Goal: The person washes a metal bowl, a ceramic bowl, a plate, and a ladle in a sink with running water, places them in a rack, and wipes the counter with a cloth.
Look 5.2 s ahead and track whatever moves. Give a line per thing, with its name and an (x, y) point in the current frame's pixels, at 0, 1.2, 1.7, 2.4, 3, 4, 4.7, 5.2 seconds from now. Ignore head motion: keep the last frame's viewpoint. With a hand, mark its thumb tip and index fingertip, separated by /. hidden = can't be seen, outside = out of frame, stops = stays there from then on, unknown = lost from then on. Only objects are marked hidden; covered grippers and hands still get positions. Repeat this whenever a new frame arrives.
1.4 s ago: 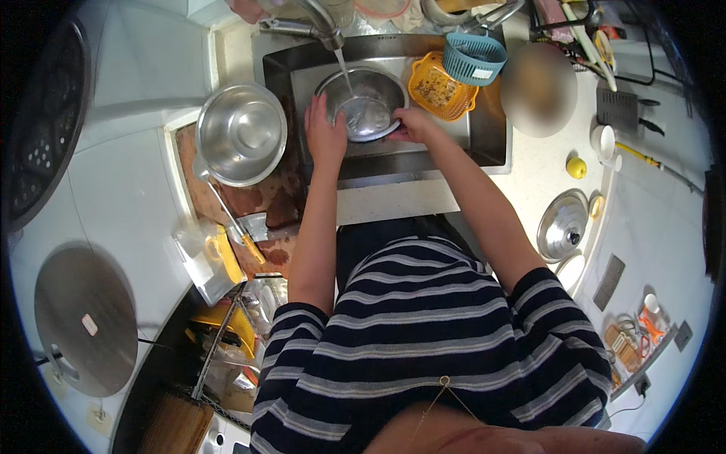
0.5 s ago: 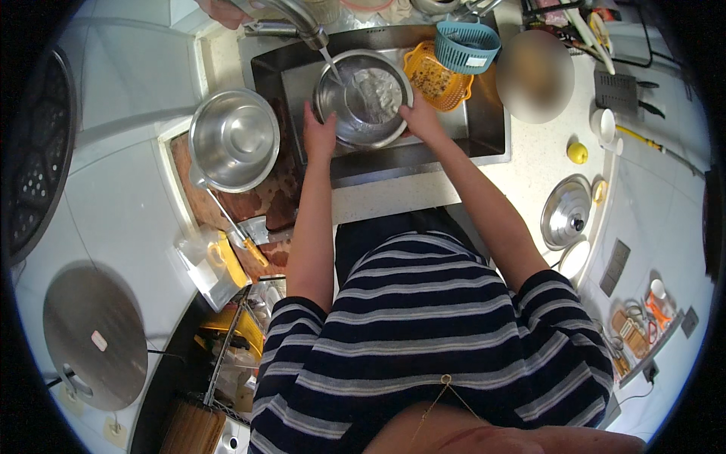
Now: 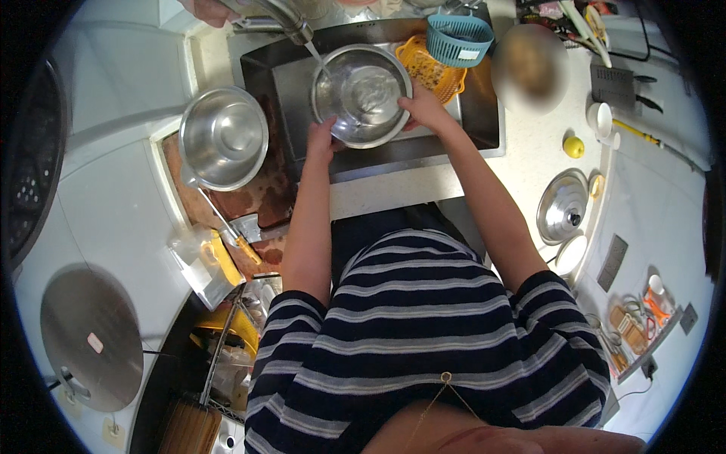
large steel bowl: (361, 96) (389, 59) (378, 85) (374, 97) (351, 101) (342, 83) (349, 102) (354, 96)
left hand: (335, 116)/(335, 117) (401, 74)/(404, 72) (338, 71)/(331, 62) (347, 114)/(335, 93) (318, 114)/(313, 82) (312, 112)/(300, 94) (321, 116)/(313, 81) (316, 106)/(310, 78)
right hand: (398, 98)/(400, 86) (422, 102)/(429, 84) (417, 96)/(418, 89) (380, 86)/(375, 85) (353, 82)/(344, 79) (377, 86)/(391, 62) (358, 68)/(370, 55) (357, 59)/(368, 46)

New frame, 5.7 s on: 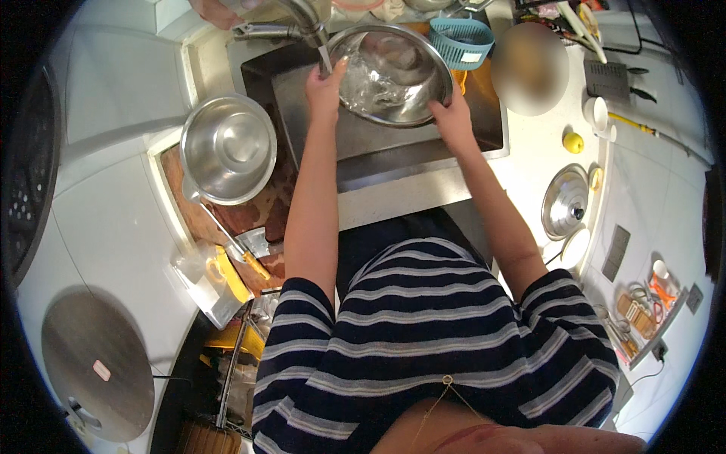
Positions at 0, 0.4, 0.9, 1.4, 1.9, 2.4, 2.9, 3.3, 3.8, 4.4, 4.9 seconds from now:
large steel bowl: (389, 75) (368, 86) (389, 78) (433, 91) (427, 78) (406, 106) (468, 107) (518, 156) (560, 204) (511, 314) (465, 376)
steel mixing bowl: (228, 149) (228, 149) (228, 149) (228, 149) (228, 149) (239, 157) (449, 141) (513, 174) (543, 226) (510, 345) (458, 395)
left hand: (344, 65)/(333, 61) (330, 69)/(343, 58) (305, 72)/(294, 56) (285, 22)/(302, 11) (275, 105)/(289, 94) (273, 158)/(288, 145) (396, 165)/(399, 171) (452, 168)/(434, 184) (488, 188)/(488, 183) (491, 303)/(498, 294) (455, 363)/(456, 357)
right hand: (431, 104)/(441, 72) (425, 97)/(431, 64) (445, 87)/(444, 57) (497, 106)/(501, 85) (482, 101)/(490, 75) (447, 124)/(452, 99) (450, 146)/(448, 132) (497, 184)/(494, 172) (519, 262)/(521, 236) (477, 331)/(474, 325) (434, 382)/(433, 377)

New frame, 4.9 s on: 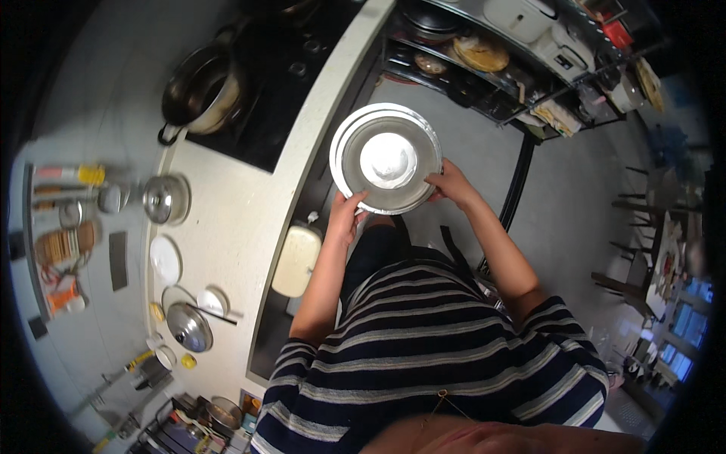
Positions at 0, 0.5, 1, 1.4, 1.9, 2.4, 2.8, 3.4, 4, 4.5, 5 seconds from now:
large steel bowl: (369, 112) (399, 53) (409, 31) (421, 34) hidden hidden hidden hidden hidden hidden hidden
steel mixing bowl: (390, 163) (435, 62) (435, 26) (428, 25) (425, 20) stops
steel pot lid with black knob: (189, 328) (189, 328) (189, 328) (189, 328) (189, 328) (189, 328) (189, 328) (194, 331) (161, 313) (208, 281) (226, 250)
glass lid with white knob: (176, 295) (176, 295) (176, 295) (176, 295) (176, 295) (176, 295) (176, 295) (176, 295) (176, 295) (186, 320) (180, 358)
left hand: (364, 193)/(358, 183) (409, 76)/(405, 78) (425, 64)/(424, 64) (423, 63)/(422, 63) (360, 120)/(361, 118) (294, 311)/(295, 304) (282, 357)/(282, 350) (240, 362)/(243, 356) (205, 351)/(205, 349) (185, 311)/(176, 315) (181, 355)/(178, 367)
right hand: (425, 177)/(424, 164) (455, 88)/(451, 94) (445, 43)/(442, 48) (450, 31)/(446, 33) (397, 94)/(397, 95) (258, 270)/(262, 272) (193, 337)/(194, 334) (193, 338)/(185, 338) (158, 316)/(153, 308) (201, 282)/(197, 271) (226, 246)/(221, 233)

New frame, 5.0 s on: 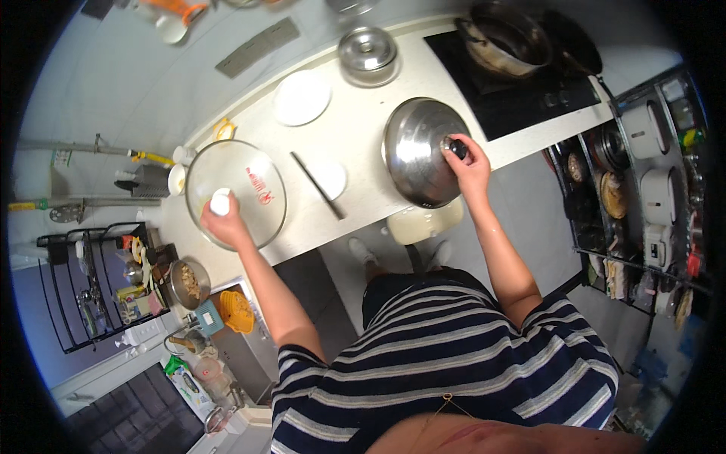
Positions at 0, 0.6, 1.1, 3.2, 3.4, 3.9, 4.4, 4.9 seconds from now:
steel pot lid with black knob: (427, 152) (539, 60) (499, 32) stops
glass lid with white knob: (235, 195) (450, 141) (492, 130) (562, 47) (558, 38) (573, 49) stops
left hand: (232, 194)/(211, 202) (462, 135)/(445, 115) (503, 123)/(488, 107) (574, 45)/(562, 29) (570, 38)/(557, 18) (568, 116)/(561, 110) (476, 203)/(467, 201) (388, 249)/(383, 245)
right hand: (445, 151)/(451, 138) (554, 54)/(559, 47) (496, 13)/(498, 7) (597, 103)/(597, 107) (596, 96)/(596, 101) (568, 131)/(567, 132) (479, 168)/(477, 172) (338, 191)/(334, 181)

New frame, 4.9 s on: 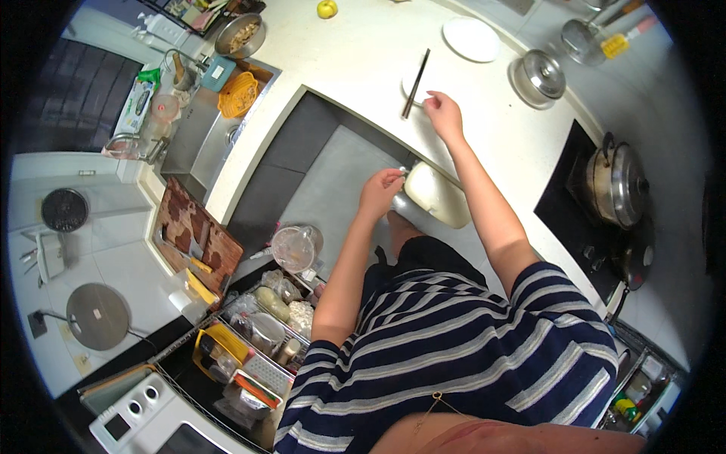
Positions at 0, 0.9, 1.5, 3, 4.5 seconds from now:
small white ceramic bowl: (421, 87) (421, 87) (333, 81) (176, 151) (180, 161)
pair of dark chopsticks: (416, 83) (452, 82) (357, 68) (177, 135) hidden
left hand: (402, 179)/(401, 174) (395, 113)/(393, 107) (326, 93)/(325, 95) (183, 155)/(186, 151) (194, 169)/(193, 168)
right hand: (425, 103)/(429, 96) (447, 92)/(452, 96) (362, 90)/(369, 85) (193, 146)/(192, 140) (156, 158)/(167, 157)

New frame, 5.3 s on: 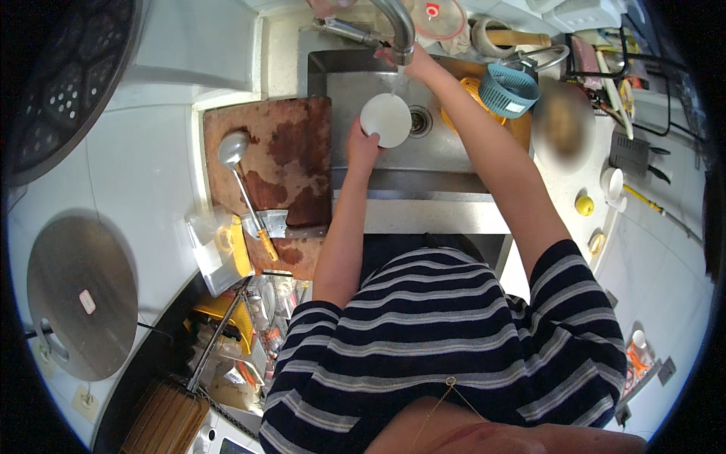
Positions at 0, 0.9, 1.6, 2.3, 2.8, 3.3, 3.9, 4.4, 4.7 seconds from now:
small white ceramic bowl: (386, 120) (392, 120) (476, 179) (513, 267) (508, 237) (502, 209) (493, 304) (472, 346) (476, 344)
pair of dark chopsticks: hidden (472, 140) (538, 232) (523, 280) (533, 279) (500, 313) (459, 348) (412, 384) (415, 387)
white plate: (565, 294) (565, 294) (565, 294) (555, 282) (565, 245) (578, 196) (497, 339) (445, 386) (447, 387)
metal faucet lever: (351, 32) hidden (366, 48) (366, 48) (366, 48) (366, 48) hidden hidden hidden
left hand: (375, 137)/(361, 113) (377, 133)/(373, 104) (469, 199)/(466, 175) (507, 278)/(508, 257) (503, 252)/(501, 230) (496, 224)/(492, 206) (484, 310)/(486, 297) (467, 348)/(469, 340) (470, 346)/(473, 337)
right hand: (379, 55)/(379, 54) (468, 155)/(467, 147) (550, 254)/(546, 246) (545, 288)/(540, 286) (557, 267)/(558, 265) (578, 217)/(582, 216) (480, 347)/(479, 345) (429, 387)/(427, 387) (432, 388)/(431, 387)

